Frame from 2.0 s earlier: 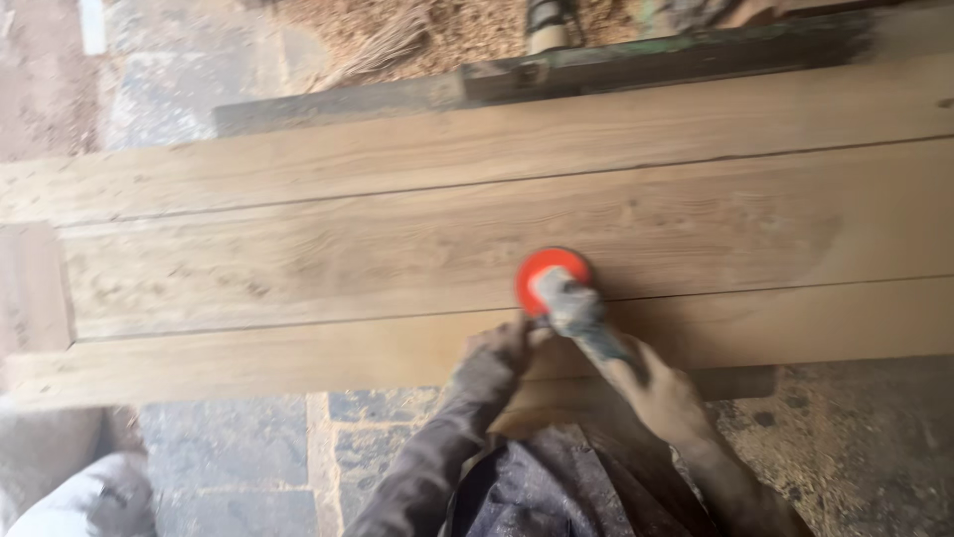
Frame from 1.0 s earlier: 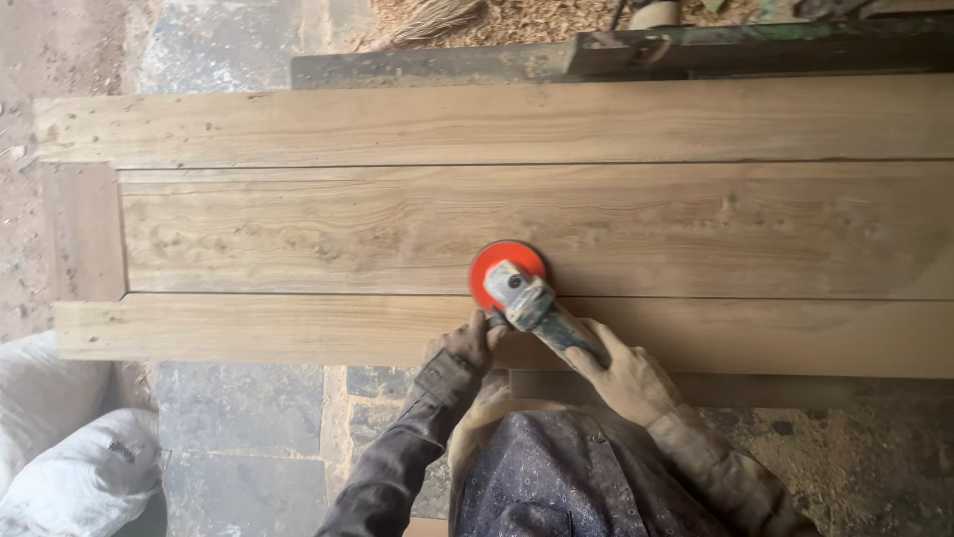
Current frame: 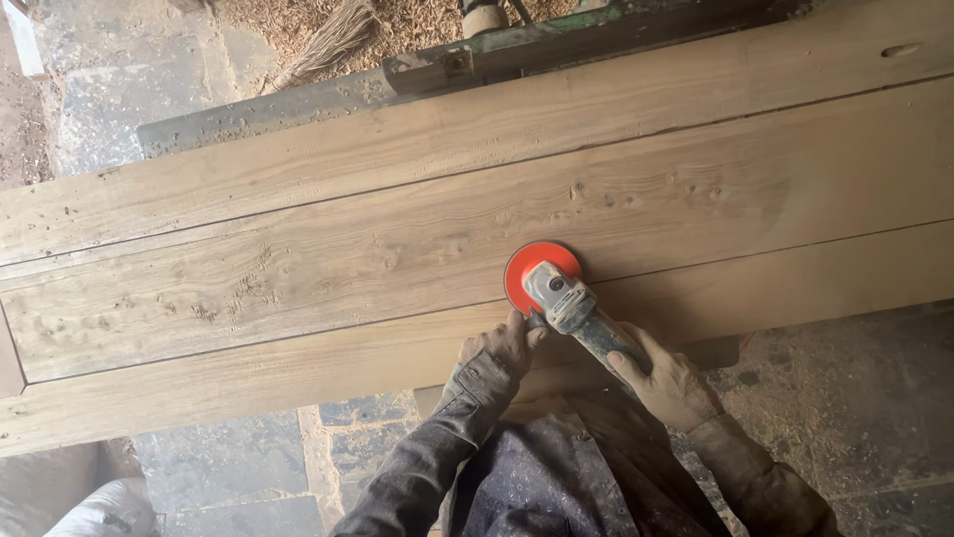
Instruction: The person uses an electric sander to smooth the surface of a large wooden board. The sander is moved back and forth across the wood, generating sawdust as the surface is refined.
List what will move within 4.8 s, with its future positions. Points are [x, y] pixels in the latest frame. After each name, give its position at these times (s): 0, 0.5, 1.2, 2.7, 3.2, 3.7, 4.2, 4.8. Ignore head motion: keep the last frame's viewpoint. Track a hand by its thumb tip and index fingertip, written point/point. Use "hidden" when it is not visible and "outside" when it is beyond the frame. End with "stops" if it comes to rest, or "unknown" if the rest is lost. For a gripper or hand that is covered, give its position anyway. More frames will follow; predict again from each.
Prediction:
electric sander with red disc: [569, 306] [616, 287] [791, 257] [695, 209] [420, 214] [368, 219] [462, 185] [578, 163]
left hand: [545, 330]/[522, 323] [593, 310]/[566, 303] [732, 272]/[728, 250] [661, 233]/[628, 229] [399, 254]/[384, 247] [348, 253]/[338, 258] [441, 213]/[422, 220] [551, 188]/[526, 194]
right hand: [614, 355]/[623, 326] [664, 340]/[668, 313] [822, 319]/[813, 321] [733, 261]/[734, 248] [469, 242]/[489, 217] [409, 237]/[436, 213] [508, 213]/[526, 199] [625, 197]/[633, 185]

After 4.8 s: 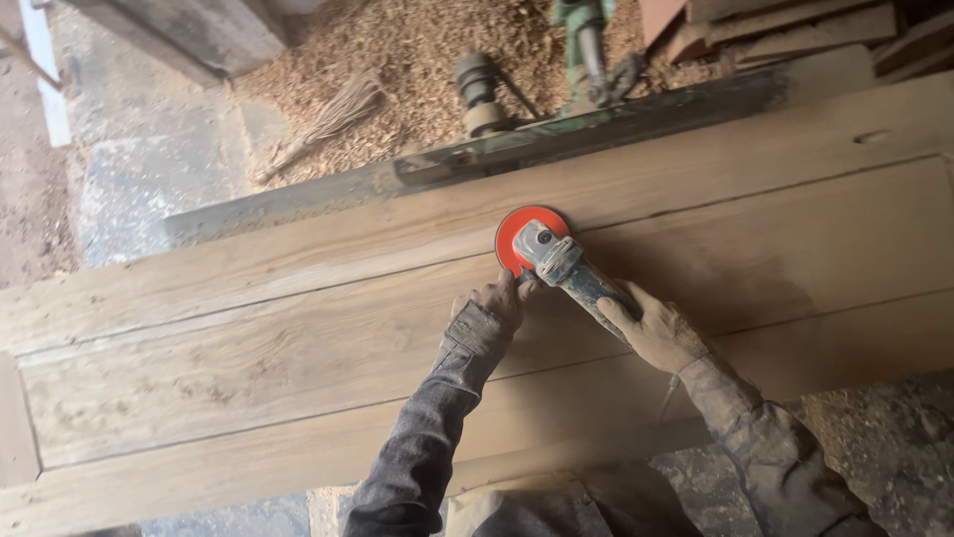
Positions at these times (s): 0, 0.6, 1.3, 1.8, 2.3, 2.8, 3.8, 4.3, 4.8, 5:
electric sander with red disc: [559, 263] [724, 237] [723, 235] [455, 282] [373, 301] [523, 255] [839, 207] [749, 232] [765, 219] [860, 215]
left hand: [534, 286]/[510, 287] [694, 246]/[661, 244] [675, 250]/[661, 253] [435, 317]/[417, 315] [357, 339]/[342, 339] [499, 282]/[479, 280] [785, 209]/[755, 214] [708, 258]/[697, 265] [710, 248]/[708, 244] [794, 229]/[811, 217]
right hand: [602, 303]/[612, 284] [764, 285]/[767, 272] [765, 284]/[769, 266] [499, 312]/[517, 284] [417, 324]/[439, 295] [570, 293]/[582, 275] [875, 267]/[857, 267] [807, 283]/[796, 284] [822, 276]/[807, 267] [883, 286]/[871, 287]

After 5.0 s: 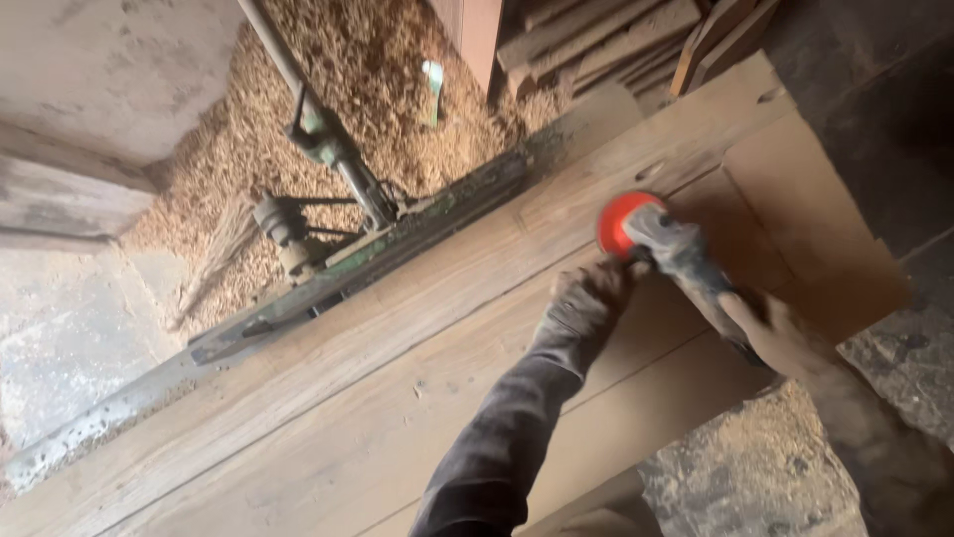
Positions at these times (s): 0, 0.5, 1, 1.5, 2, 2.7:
electric sander with red disc: [675, 249] [753, 372] [843, 382] [701, 379] [361, 412] [363, 399]
large wooden board: [376, 440] [376, 440] [397, 415] [450, 446] outside outside
left hand: [611, 292]/[622, 277] [495, 362]/[485, 352] [369, 287]/[357, 283] [394, 330]/[382, 319] [340, 470]/[334, 476] [325, 462]/[334, 421]
right hand: [723, 306]/[726, 296] [753, 460]/[757, 425] [815, 470]/[826, 453] [707, 467]/[722, 427] [419, 459]/[436, 394] [402, 423]/[420, 371]

